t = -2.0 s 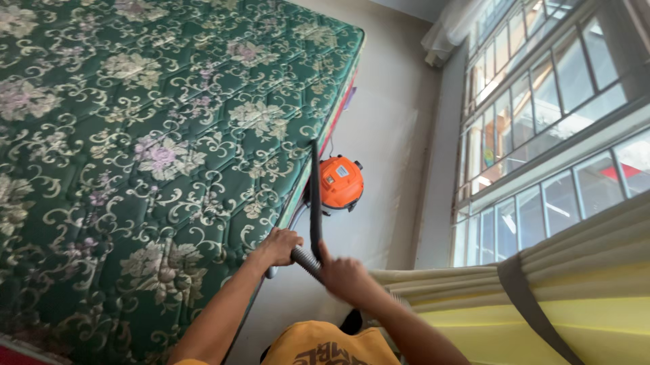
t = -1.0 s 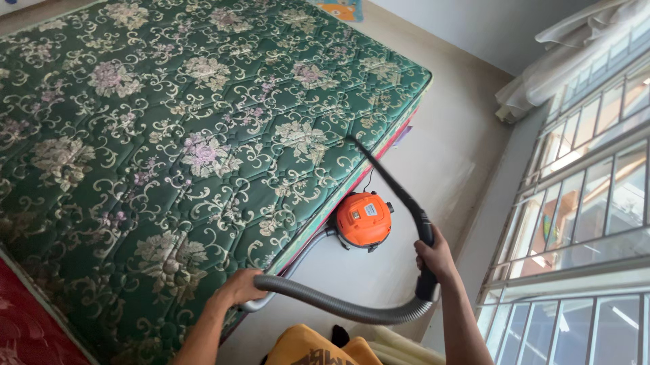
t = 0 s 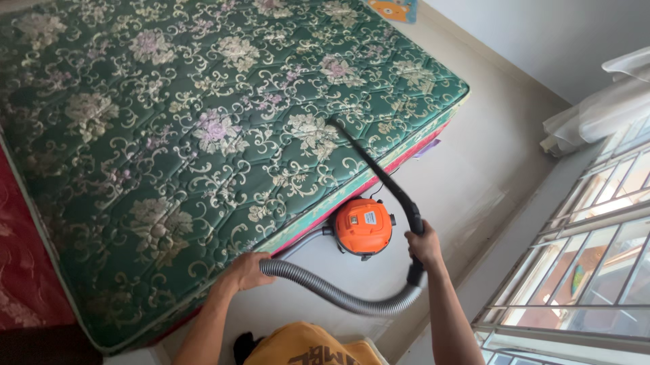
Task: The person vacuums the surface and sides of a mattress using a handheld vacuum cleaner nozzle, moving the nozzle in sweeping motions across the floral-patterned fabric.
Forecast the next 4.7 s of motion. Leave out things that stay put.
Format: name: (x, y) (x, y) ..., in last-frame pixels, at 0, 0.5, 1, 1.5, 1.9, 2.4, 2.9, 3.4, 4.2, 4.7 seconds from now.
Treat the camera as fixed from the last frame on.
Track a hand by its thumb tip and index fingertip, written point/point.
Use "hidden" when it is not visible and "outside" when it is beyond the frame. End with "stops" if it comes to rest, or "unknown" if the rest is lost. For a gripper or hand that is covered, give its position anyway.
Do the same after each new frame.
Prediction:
black vacuum nozzle wand: (386, 178) (390, 170) (397, 169) (417, 176) (410, 171) (416, 145) (412, 126) (406, 123) (404, 111) (401, 108)
gray ribbed vacuum hose: (327, 290) (336, 279) (335, 261) (328, 248) (325, 248) (346, 244) (341, 248) (309, 188) (352, 205) (362, 205)
orange vacuum cleaner canister: (363, 226) (363, 226) (363, 226) (363, 226) (363, 226) (363, 226) (363, 226) (345, 252) (329, 267) (302, 271)
left hand: (272, 280)/(270, 256) (286, 268)/(280, 251) (289, 245)/(285, 230) (270, 219)/(273, 202) (265, 232)/(258, 231) (274, 264)/(251, 274) (252, 293)/(228, 316) (244, 192)/(226, 179) (310, 200)/(294, 188) (322, 195)/(311, 182)
right hand: (407, 233)/(411, 226) (416, 224)/(419, 215) (419, 224)/(422, 217) (439, 239)/(441, 230) (445, 234)/(445, 227) (456, 194)/(453, 187) (441, 175)/(439, 168) (423, 159)/(425, 155) (437, 142)/(433, 134) (435, 139)/(433, 132)

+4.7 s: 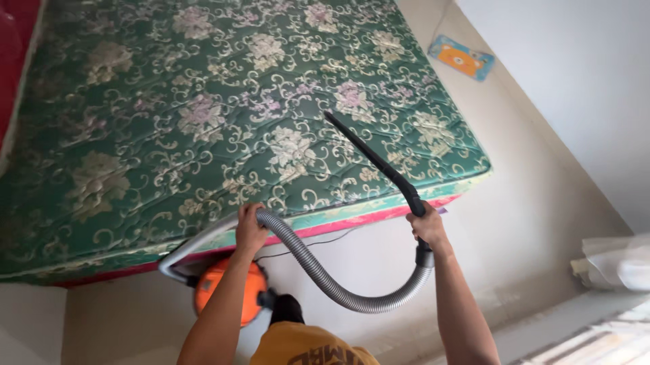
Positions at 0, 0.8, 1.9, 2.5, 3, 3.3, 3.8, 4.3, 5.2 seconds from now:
black vacuum nozzle wand: (386, 169) (383, 167) (404, 159) (391, 155) (387, 150) (359, 160) (355, 143) (378, 131) (355, 130)
gray ribbed vacuum hose: (301, 252) (317, 270) (327, 277) (293, 276) (273, 276) (252, 271) (287, 287) (255, 252) (290, 249)
orange vacuum cleaner canister: (230, 292) (209, 289) (179, 325) stops
left hand: (268, 223)/(262, 206) (283, 243)/(281, 227) (299, 237)/(308, 224) (244, 204)/(254, 206) (222, 209)/(243, 207) (195, 198)/(216, 199) (294, 230)/(298, 237) (200, 198)/(221, 195) (264, 196)/(264, 198)
right hand: (409, 217)/(412, 208) (415, 215)/(417, 210) (424, 205)/(427, 197) (400, 197)/(405, 193) (393, 190)/(399, 181) (365, 204)/(372, 194) (362, 174)/(364, 179) (379, 162)/(383, 168) (368, 176)/(373, 174)

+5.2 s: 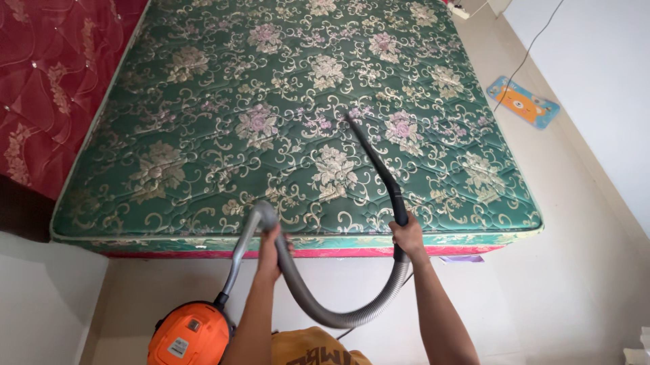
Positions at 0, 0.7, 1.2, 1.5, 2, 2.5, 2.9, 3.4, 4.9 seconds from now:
black vacuum nozzle wand: (384, 173) (399, 172) (403, 172) (405, 171) (418, 163) (416, 151) (421, 144) (422, 137) (412, 115)
gray ribbed vacuum hose: (296, 286) (298, 264) (299, 271) (311, 263) (342, 237) (356, 238) (354, 233) (353, 236) (354, 211)
left hand: (280, 226)/(280, 228) (255, 210)/(276, 213) (286, 222)/(281, 220) (299, 212)/(296, 213) (317, 178)/(317, 181) (345, 200)/(337, 198) (345, 200)/(329, 195) (353, 208)/(339, 201) (345, 186)/(331, 182)
right hand: (391, 223)/(397, 222) (396, 220)/(402, 219) (395, 216)/(402, 215) (404, 222)/(410, 220) (418, 211)/(422, 208) (419, 193)/(425, 191) (420, 181)/(425, 177) (419, 172)/(425, 170) (412, 150)/(416, 147)

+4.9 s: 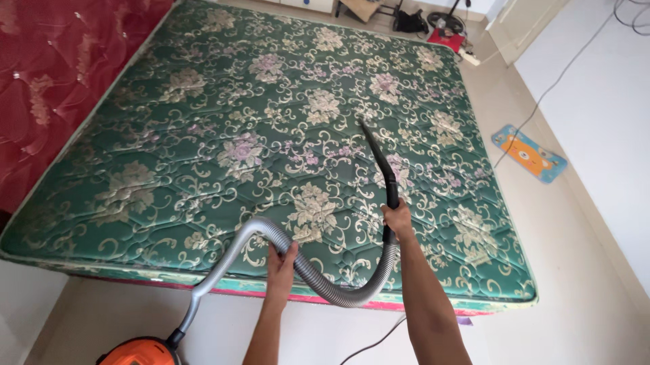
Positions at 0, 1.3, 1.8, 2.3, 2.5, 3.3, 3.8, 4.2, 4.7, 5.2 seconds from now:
black vacuum nozzle wand: (386, 169) (349, 144) (339, 149) (346, 160) (363, 161) (364, 174) (369, 184) (380, 196) (383, 222) (382, 252)
gray ribbed vacuum hose: (307, 272) (283, 210) (288, 216) (283, 216) (282, 215) (276, 218) (283, 231) (286, 246) (300, 284) (296, 342)
left hand: (295, 246)/(283, 238) (272, 161)/(276, 168) (278, 168)/(283, 177) (275, 162)/(279, 170) (279, 161)/(283, 169) (268, 158)/(272, 164) (275, 165)/(280, 173) (276, 181)/(282, 189) (285, 212)/(291, 219) (279, 268)/(286, 275)
right hand: (383, 207)/(388, 204) (344, 181)/(351, 181) (343, 199)/(348, 199) (345, 210)/(349, 210) (352, 205)/(357, 206) (355, 225)/(358, 227) (364, 240)/(367, 241) (372, 248)/(376, 247) (384, 281)/(389, 282) (392, 316)/(396, 312)

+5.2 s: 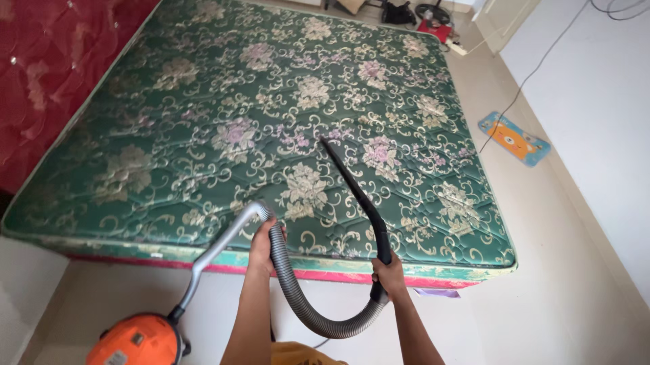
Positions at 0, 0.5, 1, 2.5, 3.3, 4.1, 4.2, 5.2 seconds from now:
black vacuum nozzle wand: (366, 205) (338, 210) (345, 224) (369, 264) (392, 231) (358, 237) (358, 227) (364, 220)
gray ribbed vacuum hose: (287, 282) (273, 309) (253, 327) outside outside outside outside outside
left hand: (272, 217)/(278, 224) (274, 251)/(268, 250) (246, 271)/(245, 270) outside/(235, 364) outside outside outside outside/(201, 359)
right hand: (374, 260)/(378, 257) (352, 271)/(356, 267) (353, 285)/(359, 277) (381, 325)/(386, 323) (384, 272)/(390, 268) (373, 276)/(369, 271) (372, 263)/(367, 263) (386, 257)/(371, 261)

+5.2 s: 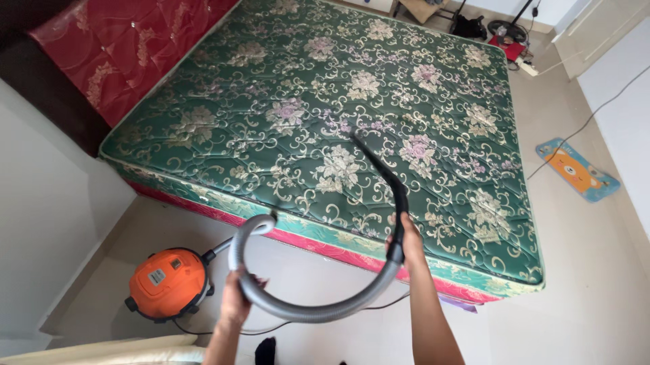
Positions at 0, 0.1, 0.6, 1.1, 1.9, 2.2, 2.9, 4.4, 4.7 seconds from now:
black vacuum nozzle wand: (392, 180) (396, 189) (408, 166) (418, 153) (371, 150) (358, 159) (355, 166) (376, 159) (372, 159)
gray ribbed vacuum hose: (272, 306) (265, 310) (290, 306) (305, 288) (294, 277) (292, 277) (299, 291) (310, 285) (314, 286)
left hand: (238, 271)/(239, 268) (223, 268)/(244, 268) (257, 273)/(271, 280) (267, 267)/(283, 268) (264, 241)/(271, 238) (263, 240)/(270, 236) (283, 250)/(280, 249) (296, 251)/(296, 256) (296, 248)/(296, 254)
right hand: (406, 214)/(393, 219) (415, 227)/(399, 233) (425, 195)/(413, 202) (451, 178)/(433, 185) (369, 186)/(376, 189) (360, 198)/(366, 198) (359, 210)/(366, 208) (397, 203)/(398, 205) (390, 204)/(395, 207)

